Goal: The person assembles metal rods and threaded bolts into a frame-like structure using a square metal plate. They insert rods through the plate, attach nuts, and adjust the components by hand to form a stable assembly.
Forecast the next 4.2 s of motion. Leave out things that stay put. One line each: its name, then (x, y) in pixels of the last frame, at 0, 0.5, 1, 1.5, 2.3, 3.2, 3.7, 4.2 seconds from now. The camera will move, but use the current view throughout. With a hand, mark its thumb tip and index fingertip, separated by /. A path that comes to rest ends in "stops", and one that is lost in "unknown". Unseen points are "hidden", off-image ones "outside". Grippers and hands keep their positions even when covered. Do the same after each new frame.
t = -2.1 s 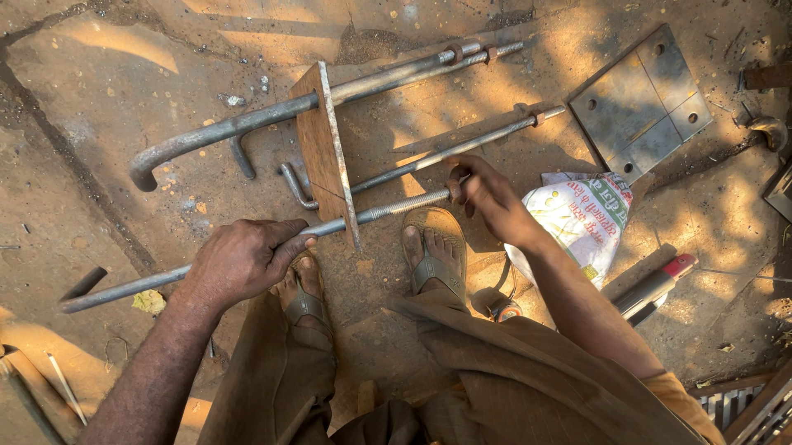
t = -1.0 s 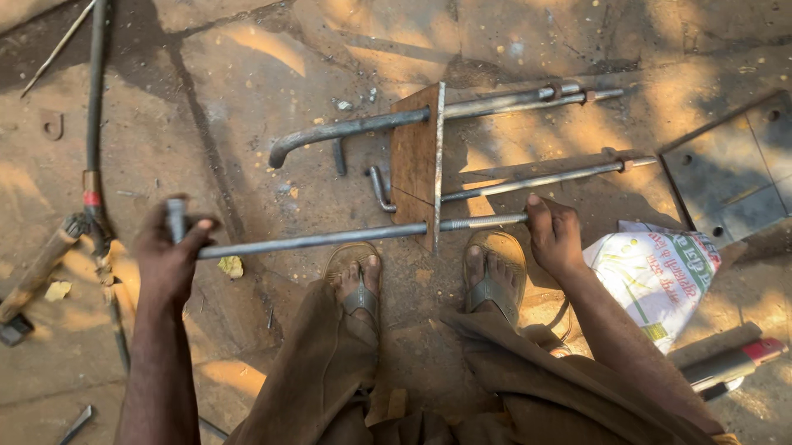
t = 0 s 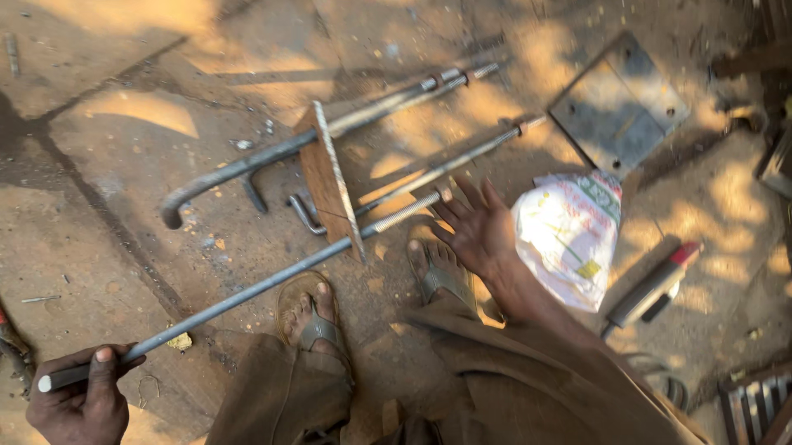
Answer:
rusty hex nut: (444, 193) (440, 201) (439, 195) (440, 199) (442, 203) (442, 201) (446, 211) (436, 209)
left hand: (105, 359)/(109, 368) (104, 350)/(120, 362) (103, 349)/(120, 360) (101, 350)/(113, 360) (102, 350)/(108, 358) (107, 342)/(122, 353) (108, 341)/(124, 351) (107, 354)/(106, 365)
right hand: (500, 191)/(455, 181) (495, 188)/(451, 179) (488, 189)/(448, 182) (440, 190)/(433, 196) (510, 182)/(457, 183) (506, 192)/(461, 180) (495, 191)/(451, 183) (444, 190)/(447, 220)

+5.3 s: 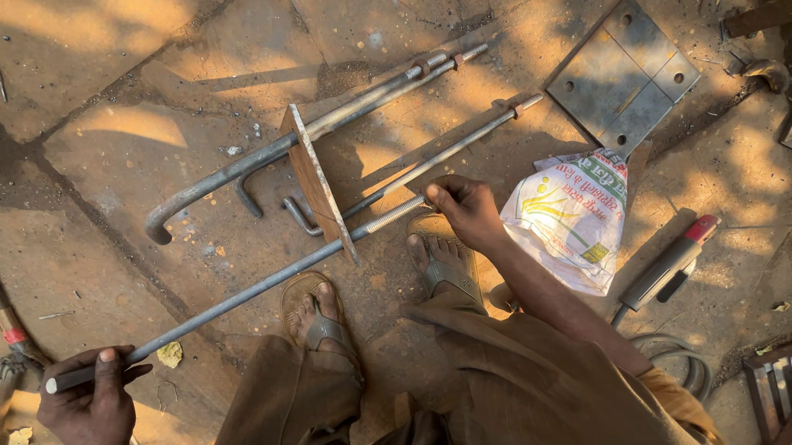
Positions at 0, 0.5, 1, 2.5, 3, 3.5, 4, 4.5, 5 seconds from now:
hooked steel anchor rod: (262, 286) (272, 287) (269, 280) (267, 274) (274, 280) (278, 282) (273, 275) (274, 276) (273, 282)
left hand: (108, 355)/(108, 363) (108, 351)/(105, 360) (108, 353)/(105, 361) (103, 349)/(104, 357) (104, 345)/(101, 352) (102, 348)/(99, 354) (103, 344)/(100, 351) (100, 342)/(97, 349) (103, 344)/(103, 353)
right hand: (427, 189)/(426, 196) (419, 177)/(427, 194) (493, 179)/(434, 173) (483, 172)/(428, 170) (476, 174)/(427, 170) (479, 182)/(428, 180) (484, 180)/(432, 180) (483, 171)/(424, 174) (481, 176)/(423, 176)

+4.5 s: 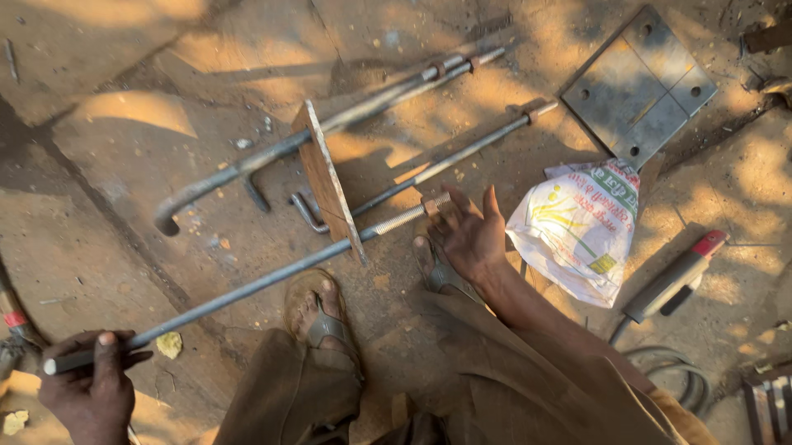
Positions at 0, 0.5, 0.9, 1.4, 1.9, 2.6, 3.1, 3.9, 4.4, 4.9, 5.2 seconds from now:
hooked steel anchor rod: (278, 276) (278, 281) (282, 278) (277, 275) (276, 267) (271, 269) (276, 274) (279, 274) (273, 269) (327, 257) (403, 219)
rusty hex nut: (431, 206) (423, 209) (429, 212) (421, 209) (419, 205) (414, 209) (418, 213) (418, 220) (411, 218) (476, 186) (552, 152)
left hand: (107, 335)/(103, 342) (109, 338)/(109, 346) (110, 329)/(108, 338) (104, 333)/(102, 340) (102, 331)/(100, 338) (102, 328)/(103, 336) (103, 333)/(103, 342) (105, 328)/(104, 335) (100, 323)/(95, 322) (178, 306)/(168, 284) (265, 274)/(255, 244)
right hand: (489, 177)/(430, 178) (487, 182)/(429, 180) (487, 184)/(431, 185) (487, 189)/(438, 192) (492, 193)/(437, 187) (492, 193)/(434, 191) (486, 185)/(421, 188) (478, 185)/(416, 193) (456, 200)/(423, 194) (503, 155)/(482, 171) (565, 126)/(554, 133)

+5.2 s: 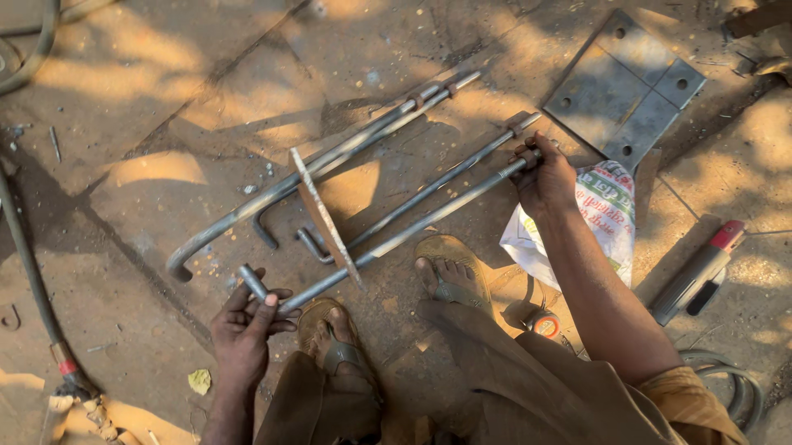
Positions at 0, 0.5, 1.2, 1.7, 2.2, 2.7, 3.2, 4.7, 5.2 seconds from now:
hooked steel anchor rod: (398, 239) (405, 218) (414, 206) (414, 206) (420, 193) (404, 153) (431, 134) (442, 125) (451, 116)
rusty square metal plate: (327, 219) (327, 219) (327, 219) (327, 219) (327, 219) (291, 155) (307, 120) (327, 91) (347, 54)
grey square steel plate with four holes: (625, 91) (625, 91) (625, 91) (625, 91) (625, 91) (625, 91) (615, 8) outside outside
rusty hex nut: (530, 158) (519, 146) (501, 127) (510, 101) (519, 78) (526, 58) (553, 41) (559, 46) (573, 46)
hooked steel anchor rod with nut: (299, 177) (299, 177) (299, 177) (299, 177) (299, 177) (272, 101) (293, 84) (305, 64) (315, 34)
hooked steel anchor rod with nut: (361, 145) (361, 145) (361, 145) (361, 145) (361, 145) (349, 70) (364, 45) (378, 25) outside
hooked steel anchor rod with nut: (427, 192) (427, 192) (427, 192) (427, 192) (427, 192) (419, 128) (429, 124) (432, 114) (430, 106)
left hand: (271, 301)/(263, 275) (293, 281)/(283, 260) (183, 352)/(178, 310) outside (442, 230)/(440, 195) (462, 124)/(444, 124) (481, 104)/(461, 121) (485, 102)/(473, 111) (492, 96)/(486, 107)
right hand: (544, 134)/(535, 142) (522, 123)/(514, 147) (655, 152)/(642, 144) outside (664, 118)/(669, 117) (654, 72)/(653, 78) (658, 27)/(657, 43) (595, 51)/(599, 41) (588, 36)/(587, 40)

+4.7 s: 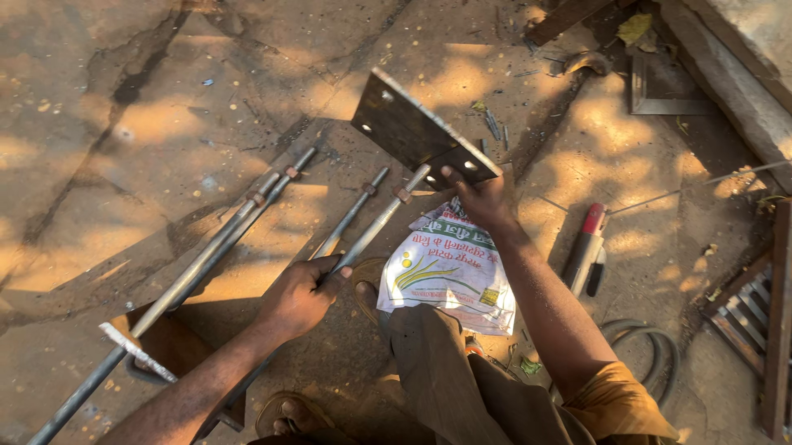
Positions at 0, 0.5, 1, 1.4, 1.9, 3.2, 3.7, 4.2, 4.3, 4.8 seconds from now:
hooked steel anchor rod: (322, 284) (322, 285) (322, 292) (324, 293) (326, 292) (338, 280) (334, 303) stops
rusty square metal plate: (171, 352) (166, 345) (162, 344) (159, 340) (161, 339) (282, 375) stops
grey square steel plate with four holes: (423, 130) (414, 120) (404, 134) (389, 163) (388, 162) (412, 175) (431, 188) stops
white printed plastic bag: (448, 269) (448, 269) (448, 269) (448, 269) (448, 269) (447, 250) (462, 246) (470, 238) (474, 232) (471, 231)
rusty hex nut: (403, 195) (410, 205) (418, 208) (419, 215) hidden hidden (407, 239) (407, 239) (407, 239) hidden
hooked steel anchor rod with nut: (146, 321) (137, 313) (132, 309) (134, 312) (142, 314) (222, 327) stops
hooked steel anchor rod with nut: (210, 257) (208, 250) (214, 241) (231, 219) (242, 216) (387, 310) stops
hooked steel anchor rod with nut: (319, 253) (307, 261) (304, 263) (299, 266) (299, 265) hidden (336, 283) stops
left hand: (347, 273)/(345, 268) (345, 281)/(348, 277) (351, 283)/(350, 294) (353, 283)/(349, 300) (351, 289)/(334, 315) (438, 238)/(421, 186) (449, 309)/(458, 285) (475, 262)/(485, 246) (482, 257)/(492, 245) (531, 270)/(530, 261)
right hand: (445, 174)/(448, 159) (431, 172)/(432, 174) (422, 184)/(424, 176) (409, 202)/(409, 184) (409, 208)/(402, 204) (457, 321)/(454, 320) (470, 307)/(469, 290) (469, 282)/(465, 266) (466, 253)/(465, 241) (448, 247)/(451, 231)

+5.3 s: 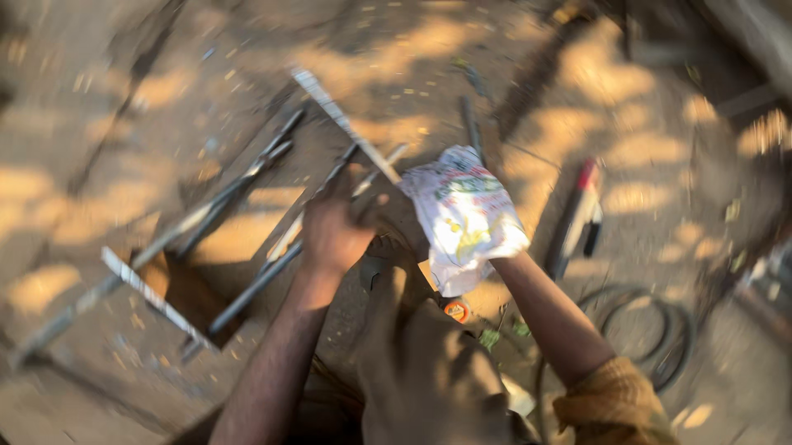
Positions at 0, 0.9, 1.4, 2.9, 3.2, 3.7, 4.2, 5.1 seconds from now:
hooked steel anchor rod: (291, 253) (277, 251) stops
rusty square metal plate: (171, 297) (117, 278) (126, 267) (146, 277) stops
grey square steel plate with four holes: (346, 126) (333, 96) (334, 102) (301, 110) stops
white printed plastic bag: (463, 216) (442, 199) stops
rusty hex nut: hidden (413, 96) (408, 109) (408, 134) (407, 134) (409, 134) (407, 136) (416, 119)
hooked steel anchor rod with nut: (142, 260) (107, 245) (114, 236) (125, 244) stops
hooked steel anchor rod with nut: (210, 222) (151, 177) (169, 173) (198, 177) stops
hooked steel anchor rod with nut: (282, 245) (250, 228) stops
left hand: (379, 195)/(361, 170) (372, 174)/(365, 157) (375, 170)/(368, 156) (400, 180)/(365, 123) stops
right hand: (440, 210)/(445, 184) (403, 97)/(392, 88) (403, 107)/(392, 92) (405, 134)/(404, 130) (406, 135)/(403, 130) (418, 141)/(406, 125) (411, 142)/(404, 130) (419, 115)/(418, 108)

